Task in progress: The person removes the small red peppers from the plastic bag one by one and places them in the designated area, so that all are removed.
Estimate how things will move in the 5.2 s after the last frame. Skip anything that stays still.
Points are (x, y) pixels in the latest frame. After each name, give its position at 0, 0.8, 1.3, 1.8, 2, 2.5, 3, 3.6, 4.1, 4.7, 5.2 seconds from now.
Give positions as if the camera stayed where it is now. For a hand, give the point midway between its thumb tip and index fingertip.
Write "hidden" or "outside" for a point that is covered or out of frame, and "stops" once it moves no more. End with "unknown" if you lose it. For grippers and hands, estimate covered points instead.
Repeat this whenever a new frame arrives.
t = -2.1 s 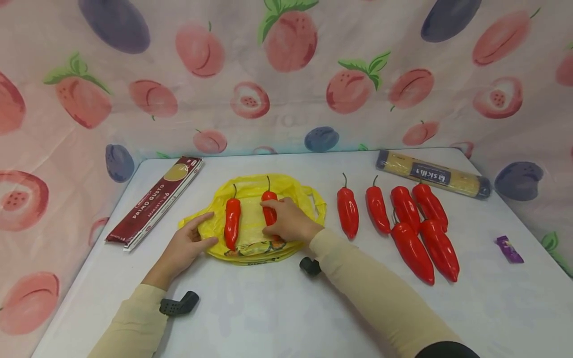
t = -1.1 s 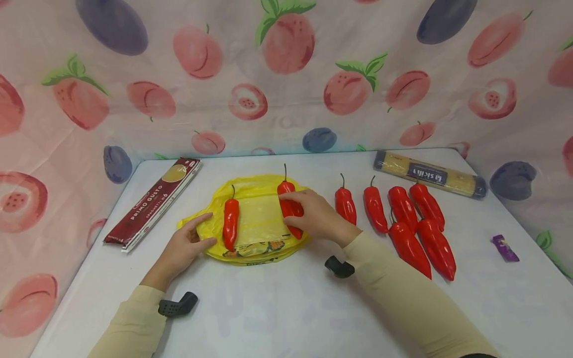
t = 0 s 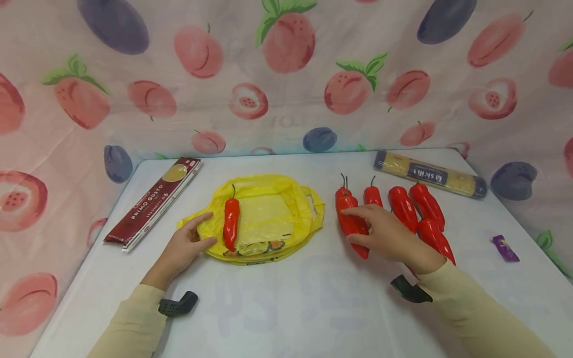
small red pepper: (353, 226) (370, 240) (370, 247) stops
right hand: (346, 226) (361, 239) (361, 246) (363, 249) (363, 250) (363, 251) (365, 252) (369, 246) (361, 230) (313, 221) (279, 218)

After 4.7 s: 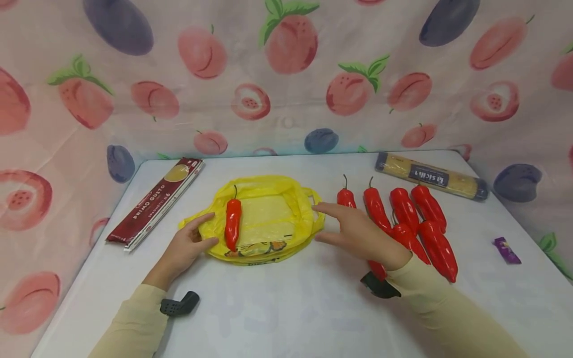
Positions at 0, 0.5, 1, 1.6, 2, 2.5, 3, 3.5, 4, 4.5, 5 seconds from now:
small red pepper: (233, 223) (233, 223) (233, 223) (233, 223) (232, 224) (233, 224) (234, 225) (236, 223) (251, 211) (264, 205) (284, 197)
right hand: (315, 222) (280, 219) (255, 220) (237, 225) (233, 223) (230, 219) (231, 222) (236, 222) (250, 210) (261, 204) (281, 196)

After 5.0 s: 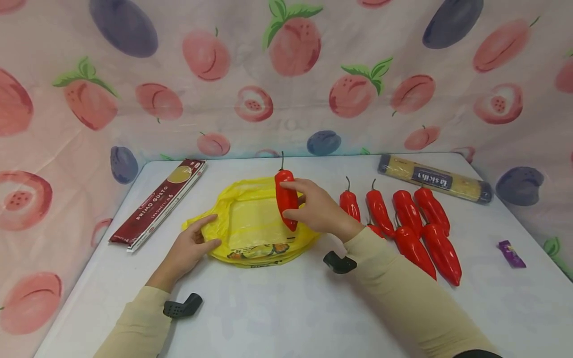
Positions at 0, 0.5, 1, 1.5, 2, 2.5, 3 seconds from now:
small red pepper: (286, 199) (325, 202) (341, 221) (341, 246) (342, 259) stops
left hand: (221, 226) (220, 225) (215, 221) (209, 217) (214, 217) (222, 220) (222, 221)
right hand: (284, 198) (322, 203) (338, 221) (338, 248) (339, 260) stops

